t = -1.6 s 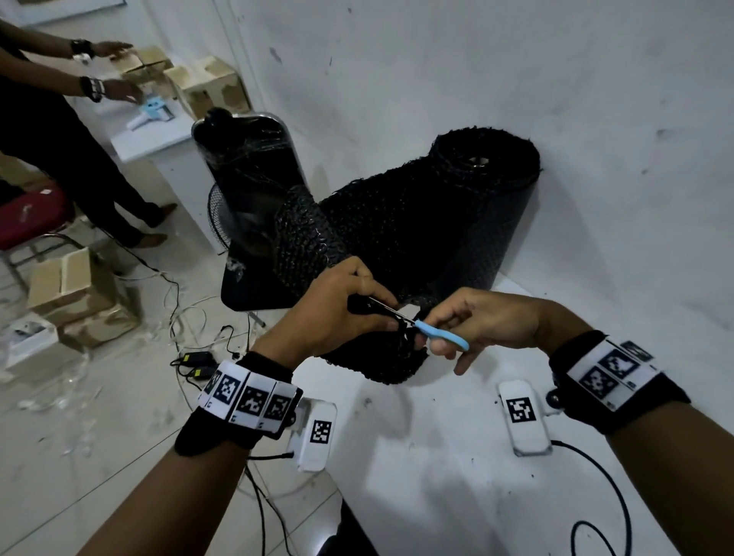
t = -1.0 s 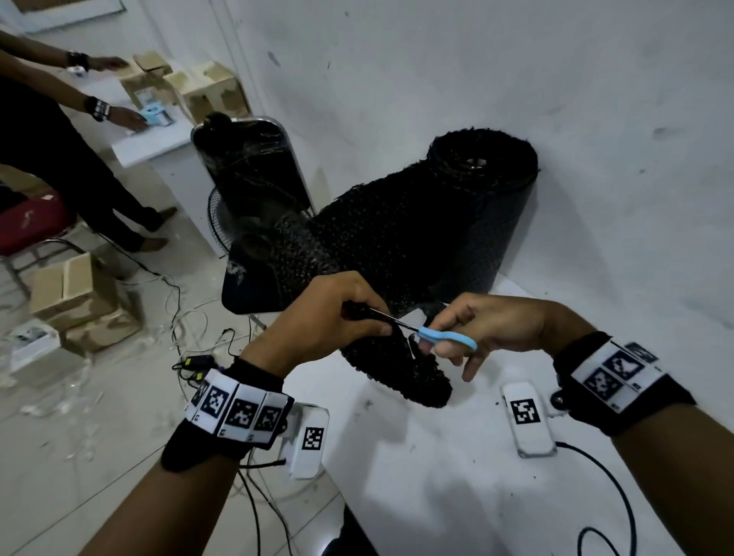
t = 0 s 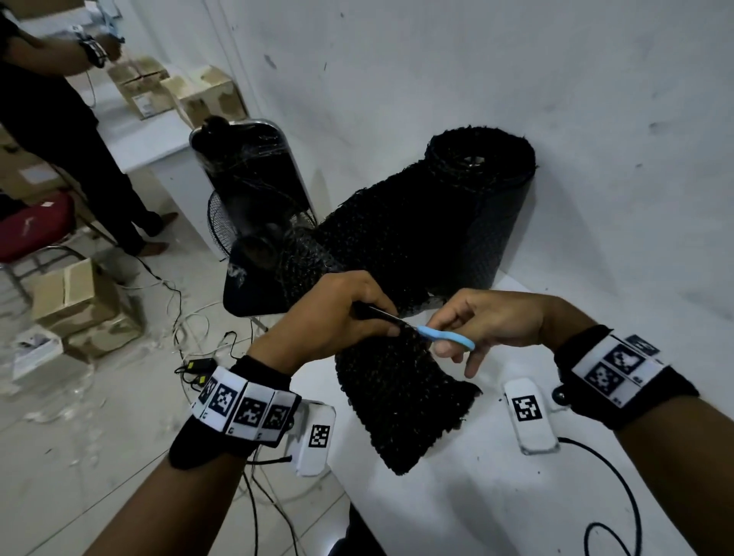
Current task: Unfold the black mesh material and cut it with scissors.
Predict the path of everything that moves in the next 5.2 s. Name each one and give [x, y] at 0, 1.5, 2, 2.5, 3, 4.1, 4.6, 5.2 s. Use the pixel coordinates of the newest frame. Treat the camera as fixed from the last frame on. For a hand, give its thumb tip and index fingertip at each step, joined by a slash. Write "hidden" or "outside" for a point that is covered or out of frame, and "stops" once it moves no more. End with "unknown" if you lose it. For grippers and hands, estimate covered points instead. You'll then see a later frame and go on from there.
blue-handled scissors: [424, 330] [423, 331] [423, 332] [417, 331] [422, 331] [425, 329] [435, 320] [429, 315]
cut piece of black mesh: [399, 395] [371, 369] [367, 363] [376, 370] [395, 379] [409, 381] [396, 359] [377, 367]
left hand: [398, 333]/[399, 318] [382, 330]/[384, 315] [387, 331]/[390, 317] [386, 334]/[395, 298] [377, 327]/[382, 319] [387, 331]/[390, 315] [382, 307]/[381, 301] [387, 305]/[392, 305]
right hand: [430, 354]/[425, 355] [431, 351]/[415, 352] [428, 352]/[416, 352] [427, 354]/[411, 352] [430, 353]/[414, 351] [437, 346]/[415, 351] [447, 332]/[411, 346] [439, 319]/[407, 341]

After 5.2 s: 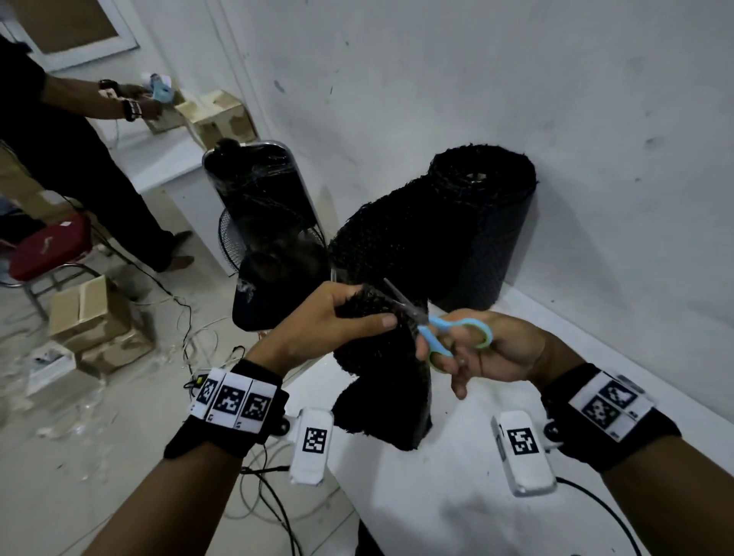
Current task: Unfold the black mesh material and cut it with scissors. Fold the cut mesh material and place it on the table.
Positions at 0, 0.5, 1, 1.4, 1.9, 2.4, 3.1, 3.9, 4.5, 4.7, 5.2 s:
blue-handled scissors: [434, 327] [422, 328] [419, 336] [431, 295] [464, 338] [483, 451] [492, 469] stops
roll of black mesh: [451, 233] [448, 234] [451, 235] [457, 232] [453, 235] [465, 237] [456, 229] [470, 233] stops
cut piece of black mesh: [384, 378] [372, 371] [368, 392] [391, 378] [399, 380] [417, 428] [416, 403] [447, 423] [560, 393] [576, 423] [568, 422]
left hand: [393, 318]/[398, 318] [398, 327]/[394, 335] [398, 333]/[405, 339] [409, 373]/[430, 366] [412, 362]/[424, 353] [440, 412]/[456, 401] [441, 374]/[465, 347] [482, 391]/[491, 376] [548, 370]/[545, 299] [536, 394]/[525, 327] [516, 377]/[528, 369]
right hand: [444, 331]/[413, 353] [428, 332]/[403, 356] [423, 340]/[403, 361] [441, 311]/[417, 318] [458, 365]/[481, 349] [492, 472]/[500, 459] [467, 389]/[466, 385] [588, 408]/[595, 408] [611, 443]/[610, 396] [669, 468]/[656, 435] [635, 456]/[647, 440]

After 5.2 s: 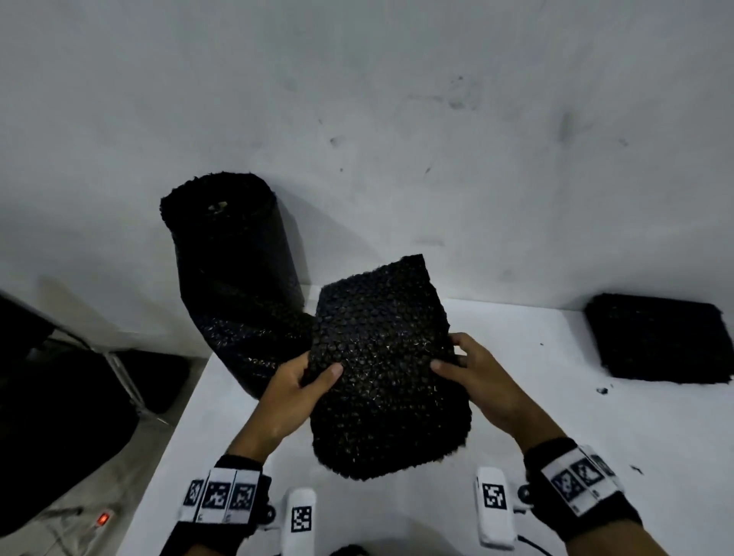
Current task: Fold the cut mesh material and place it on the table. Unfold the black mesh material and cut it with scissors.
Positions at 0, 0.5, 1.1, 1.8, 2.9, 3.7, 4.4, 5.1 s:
cut piece of black mesh: [387, 373] [379, 396] [416, 405] [565, 417] [572, 368] [566, 376] [584, 353] [625, 336]
left hand: [336, 365]/[342, 353] [322, 386]/[323, 347] [382, 342]/[372, 322] [617, 372]/[615, 332] [676, 337]/[653, 316] [690, 344]/[632, 306] [677, 327]/[647, 294] [427, 361]/[407, 342]
right hand: [431, 365]/[432, 349] [424, 377]/[418, 340] [481, 384]/[504, 347] outside [680, 323]/[674, 309] [673, 327]/[674, 309] [716, 308]/[698, 303] [486, 343]/[481, 334]

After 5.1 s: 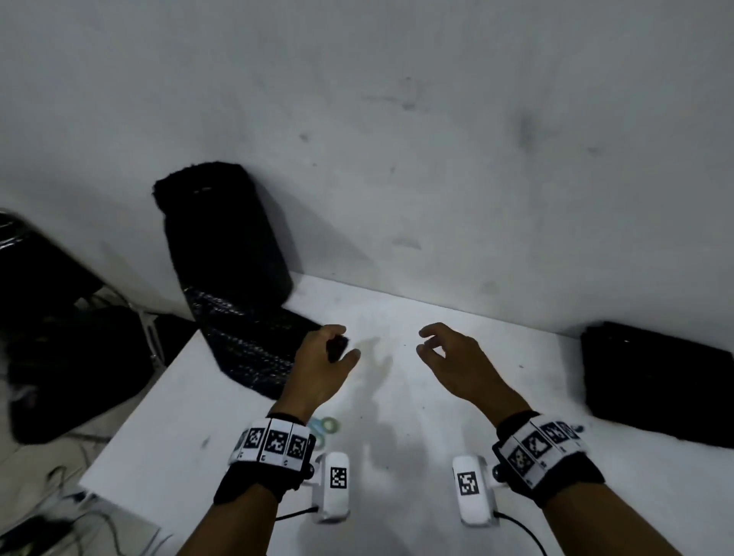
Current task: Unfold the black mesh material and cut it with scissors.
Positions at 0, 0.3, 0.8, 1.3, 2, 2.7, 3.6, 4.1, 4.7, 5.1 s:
roll of black mesh: [229, 258] [229, 258] [219, 254] [192, 250] [181, 245] [184, 244] [191, 252] [183, 266] stops
left hand: [351, 355]/[340, 334] [255, 359]/[250, 341] [224, 380]/[220, 366] [190, 399]/[181, 378] outside/[4, 447] [24, 364]/[29, 363] outside outside [4, 418]/[1, 390] [4, 393]/[9, 358]
right hand: [412, 347]/[412, 337] [303, 330]/[307, 322] [269, 346]/[277, 328] [181, 337]/[186, 349] [89, 336]/[78, 336] [60, 339]/[57, 340] [117, 409]/[114, 404] [209, 380]/[209, 379] [218, 339]/[215, 328] [219, 341]/[219, 343]

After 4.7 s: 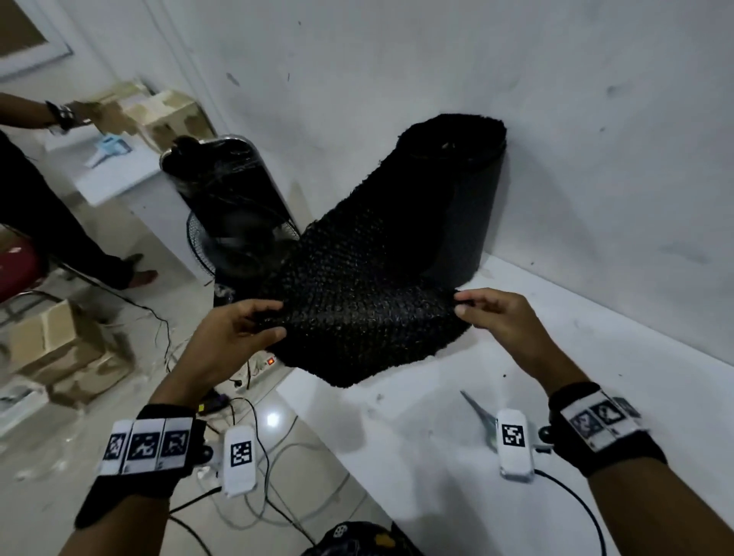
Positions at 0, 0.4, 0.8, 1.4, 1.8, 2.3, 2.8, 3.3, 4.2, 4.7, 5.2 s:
blue-handled scissors: [484, 416] [484, 416] [484, 416] [484, 416] [484, 416] [480, 416] [442, 397] [427, 379] [421, 352] [417, 338] [419, 331]
roll of black mesh: [419, 224] [421, 218] [419, 214] [409, 215] [416, 223] [410, 227] [406, 216] [403, 216] [407, 212] stops
left hand: [283, 331]/[284, 306] [282, 308]/[289, 278] [363, 294]/[365, 287] [365, 313]/[374, 284] [388, 350]/[387, 332] [373, 352]/[374, 334] [358, 339]/[359, 316] [359, 333]/[360, 311] [360, 321]/[364, 305] [362, 314]/[365, 299] [366, 313]/[366, 290]
right hand: [458, 313]/[455, 300] [461, 316]/[460, 318] [461, 303]/[460, 293] [396, 308]/[391, 299] [484, 404]/[483, 395] [483, 429]/[492, 428] [442, 428]/[435, 407] [431, 403]/[423, 395] [427, 373]/[418, 369] [426, 357]/[411, 357] [427, 349]/[414, 351]

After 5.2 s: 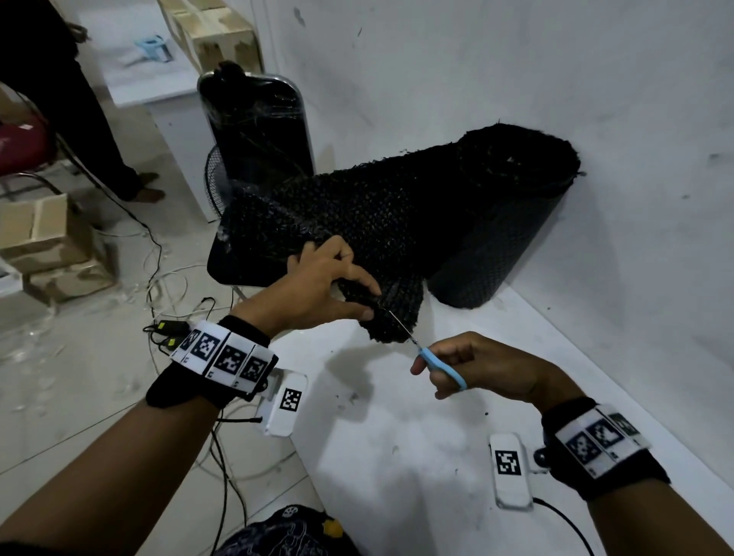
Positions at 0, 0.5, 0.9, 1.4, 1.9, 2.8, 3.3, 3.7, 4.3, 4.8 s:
blue-handled scissors: [427, 354] [430, 336] [433, 334] [431, 329] [430, 312] [428, 308] [433, 302] [437, 297] [440, 291] [441, 285]
left hand: [376, 317]/[383, 292] [381, 314]/[385, 296] [377, 307]/[382, 291] [380, 305]/[385, 288] [392, 310]/[396, 289] [404, 310]/[407, 281] [409, 300]/[413, 283] [412, 301]/[414, 264] [409, 293]/[407, 276] [415, 298]/[412, 268]
right hand: [429, 375]/[412, 371] [431, 360]/[412, 359] [438, 360]/[417, 360] [434, 357]/[418, 356] [432, 344]/[416, 346] [433, 340]/[419, 338] [432, 333]/[418, 333] [436, 334]/[423, 335] [438, 321]/[420, 323] [437, 322]/[423, 321]

